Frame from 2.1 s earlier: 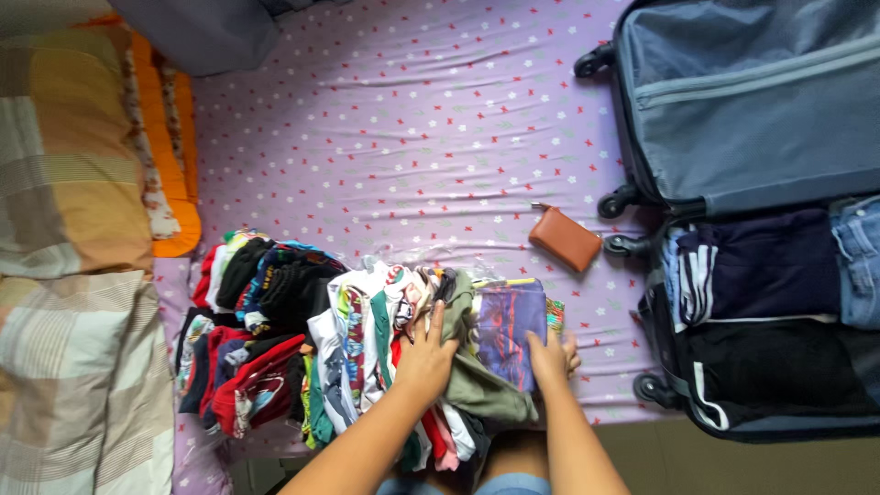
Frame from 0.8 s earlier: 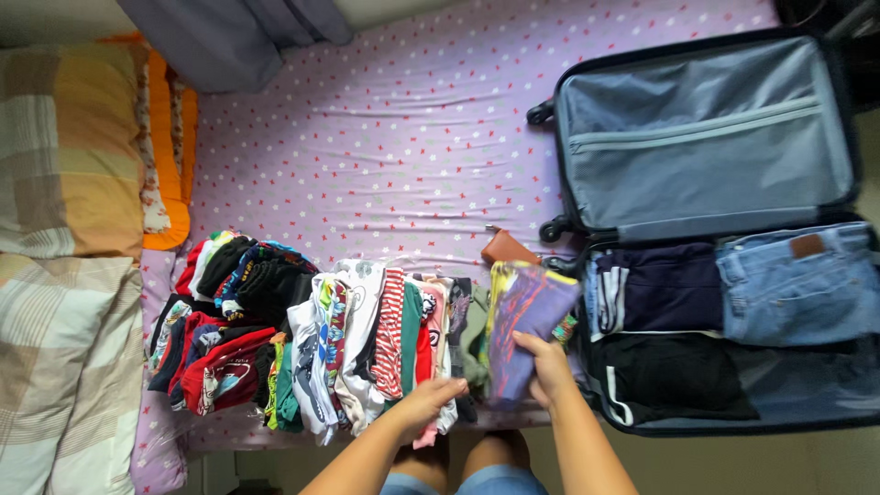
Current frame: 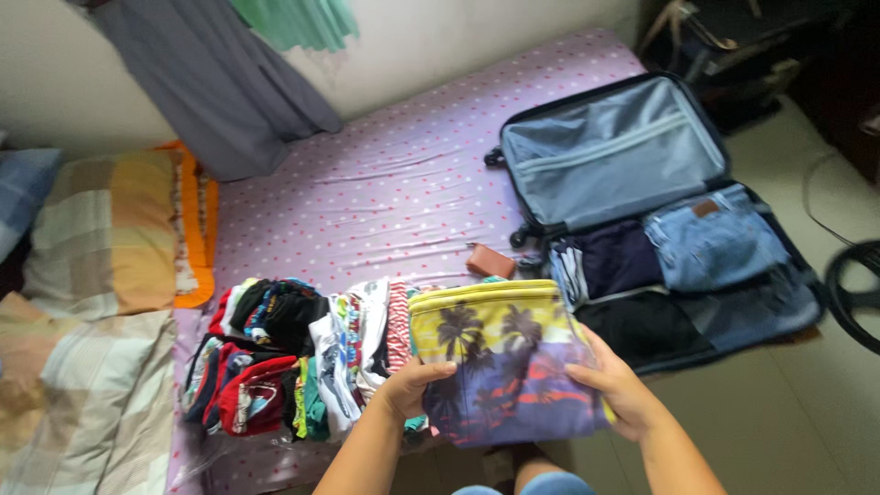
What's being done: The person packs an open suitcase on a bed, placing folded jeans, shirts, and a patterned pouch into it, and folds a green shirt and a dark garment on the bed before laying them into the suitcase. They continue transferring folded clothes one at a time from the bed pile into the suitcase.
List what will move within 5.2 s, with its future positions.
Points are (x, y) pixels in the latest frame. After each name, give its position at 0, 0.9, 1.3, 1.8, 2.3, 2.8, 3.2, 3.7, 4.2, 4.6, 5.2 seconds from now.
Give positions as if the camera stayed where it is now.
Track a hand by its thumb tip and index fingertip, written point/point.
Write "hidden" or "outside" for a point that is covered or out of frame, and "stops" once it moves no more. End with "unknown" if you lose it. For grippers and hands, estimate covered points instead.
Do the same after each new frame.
yellow and purple palm-print garment: (506, 364) (678, 310) (614, 213) (585, 239) (580, 240) (581, 238) (575, 234) (573, 236) (588, 242) stops
turquoise tropical-print shorts: (508, 283) (508, 283) (508, 283) (508, 283) (508, 283) (508, 283) (508, 283) (508, 283) (493, 306) (499, 274) (697, 259)
left hand: (451, 370)/(471, 347) (631, 314)/(622, 295) (569, 266)/(562, 241) (566, 282)/(534, 254) (587, 273)/(549, 232) (550, 274)/(553, 225) (591, 269)/(559, 230) (580, 257)/(555, 235) (495, 336)/(495, 360) (498, 300)/(491, 293) (647, 279)/(622, 257)
right hand: (566, 366)/(567, 324) (699, 301)/(681, 293) (649, 244)/(641, 227) (618, 259)/(609, 234) (584, 260)/(579, 230) (611, 273)/(577, 230) (578, 269)/(569, 233) (579, 261)/(572, 233) (550, 311)/(540, 290) (569, 286)/(562, 283) (691, 276)/(682, 244)

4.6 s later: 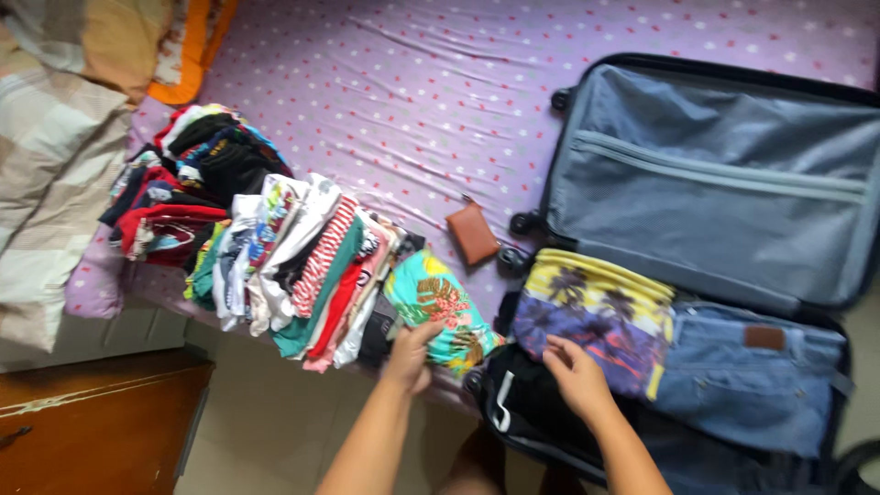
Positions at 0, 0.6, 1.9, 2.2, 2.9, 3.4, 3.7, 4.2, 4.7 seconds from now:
turquoise tropical-print shorts: (440, 311) (629, 490) outside outside outside outside outside outside outside
left hand: (441, 325)/(444, 307) (590, 487)/(594, 416) outside/(817, 490) (575, 345)/(574, 318) (691, 460)/(749, 465) outside outside outside (672, 418)/(689, 351)
right hand: (547, 353)/(547, 338) outside/(717, 434) outside outside outside/(816, 474) outside outside outside outside

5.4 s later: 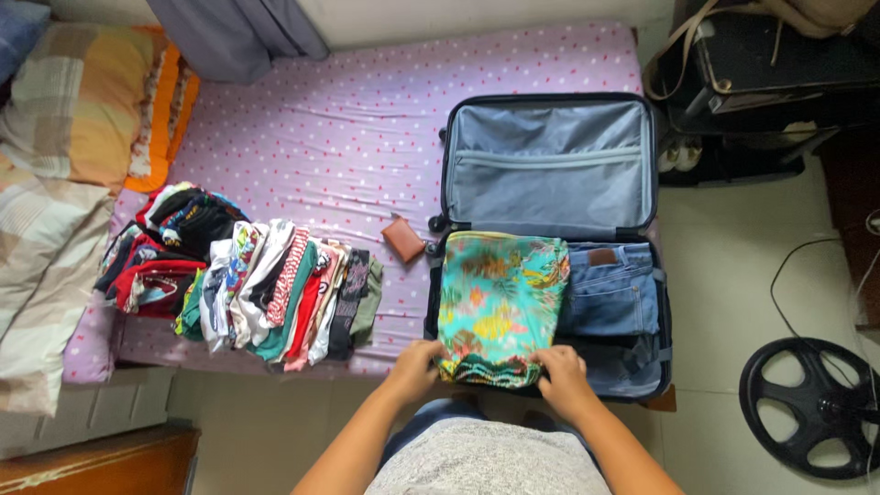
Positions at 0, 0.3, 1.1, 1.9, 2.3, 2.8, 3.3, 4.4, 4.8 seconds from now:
turquoise tropical-print shorts: (500, 305) (495, 314) (496, 297) (487, 295) (490, 294) (480, 296) (485, 276) (490, 322) (576, 352)
left hand: (436, 364)/(445, 352) (435, 384)/(446, 372) (454, 376)/(463, 365) (461, 366)/(465, 356) (441, 348)/(443, 337) (444, 352)/(443, 343) (453, 297)/(438, 286) (453, 332)/(448, 315) (532, 375)/(541, 341)
right hand: (540, 378)/(531, 359) (535, 393)/(526, 375) (533, 277)/(547, 264) (485, 394)/(498, 349) (531, 347)/(528, 323) (517, 348)/(507, 318) (513, 287)/(523, 265) (531, 342)/(542, 315) (623, 386)/(608, 368)

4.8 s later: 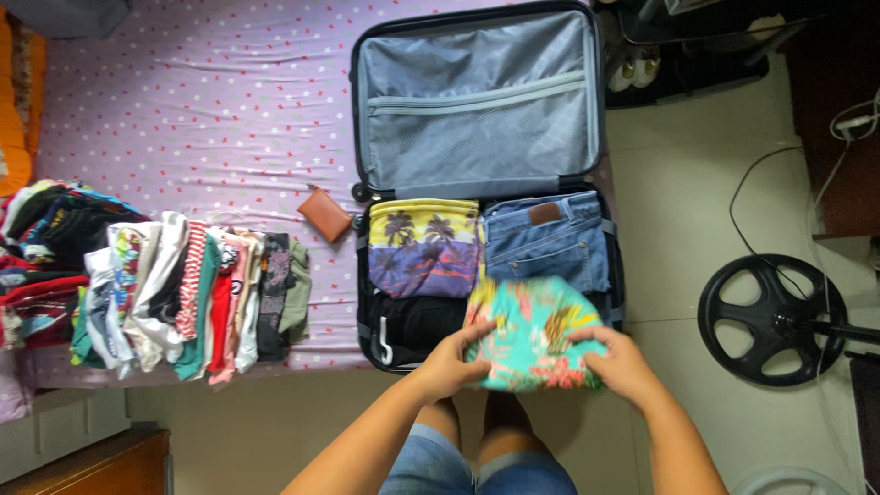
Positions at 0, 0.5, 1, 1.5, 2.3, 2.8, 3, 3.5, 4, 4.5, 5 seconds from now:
turquoise tropical-print shorts: (533, 333) (533, 314) (531, 319) (532, 322) (534, 327) (530, 329) (534, 327) (543, 332) (532, 332) stops
left hand: (487, 369)/(494, 327) (497, 356)/(500, 325) (500, 341)/(498, 339) (505, 346)/(506, 338) (513, 350)/(502, 326) (499, 322)/(516, 298) (507, 342)/(515, 307) (523, 355)/(530, 342) (466, 385)/(488, 359) (461, 292)/(437, 234) (460, 297)/(442, 251)
right hand: (586, 361)/(569, 342) (577, 345)/(575, 340) (567, 334)/(570, 333) (570, 344)/(567, 335) (565, 327)/(573, 318) (556, 326)/(544, 313) (567, 329)/(549, 314) (559, 350)/(548, 327) (602, 351)/(627, 335) (501, 284)/(504, 230) (511, 280)/(511, 234)

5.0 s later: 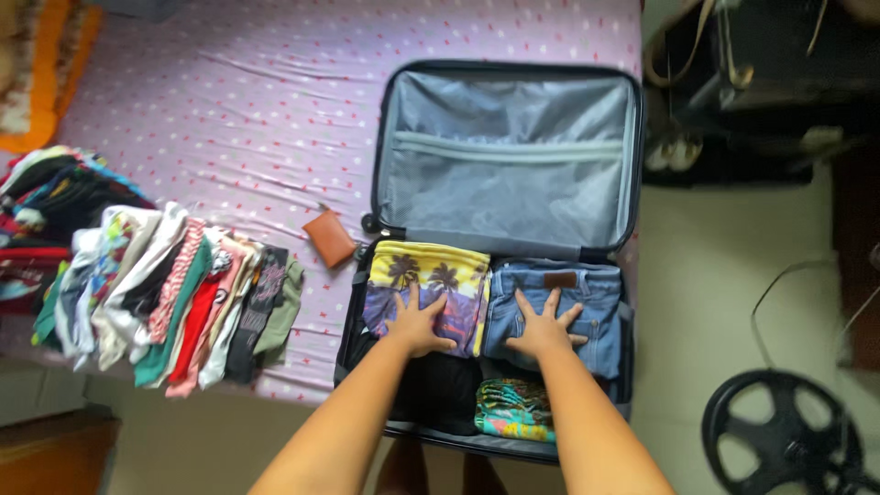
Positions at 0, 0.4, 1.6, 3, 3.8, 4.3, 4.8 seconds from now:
dark gray printed garment: (257, 313) (257, 313) (257, 313) (257, 313) (257, 313) (266, 264) (267, 258)
left hand: (450, 353)/(443, 299) (384, 409)/(361, 361) (86, 427)/(64, 383) (158, 315)/(179, 285) (142, 299)/(149, 258) (214, 294)/(236, 273) (217, 289)/(234, 272)
right hand: (508, 346)/(519, 297) (512, 384)/(516, 360) (153, 399)/(163, 373) (143, 332)/(163, 321) (287, 327)/(306, 327) (265, 302)/(294, 295) (274, 296)/(295, 280)

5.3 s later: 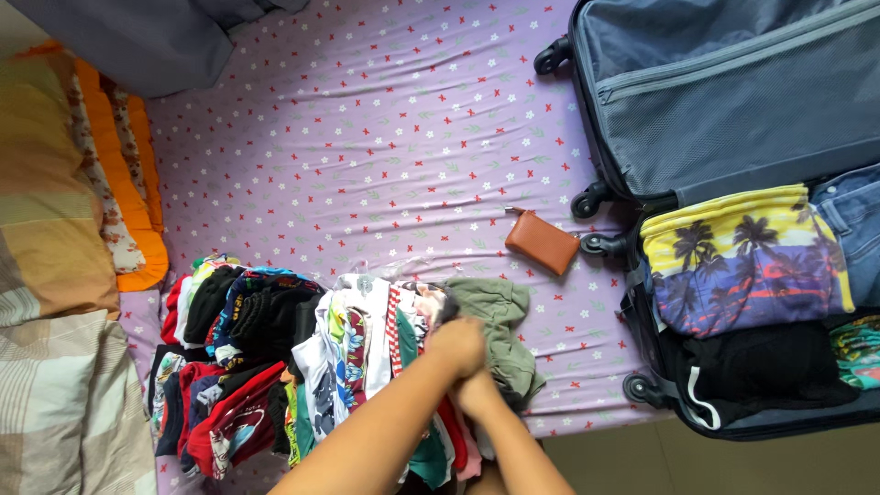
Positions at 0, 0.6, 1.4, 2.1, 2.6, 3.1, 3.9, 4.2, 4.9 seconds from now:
olive green garment: (498, 330) (487, 331) (522, 340) outside outside outside (349, 454) (368, 432) (392, 428)
dark gray printed garment: (448, 313) (428, 325) (456, 465) stops
left hand: (477, 340)/(476, 334) (458, 380)/(446, 362) (432, 382)/(466, 382) (199, 494)/(237, 471) outside/(125, 467) outside/(257, 474) outside outside (378, 407)/(353, 373)
right hand: (451, 368)/(453, 355) (496, 344)/(498, 336) (485, 405)/(488, 374) outside (339, 490)/(311, 468) (358, 474)/(339, 445) (446, 491)/(431, 477) (472, 470)/(463, 459) (441, 459)/(423, 435)

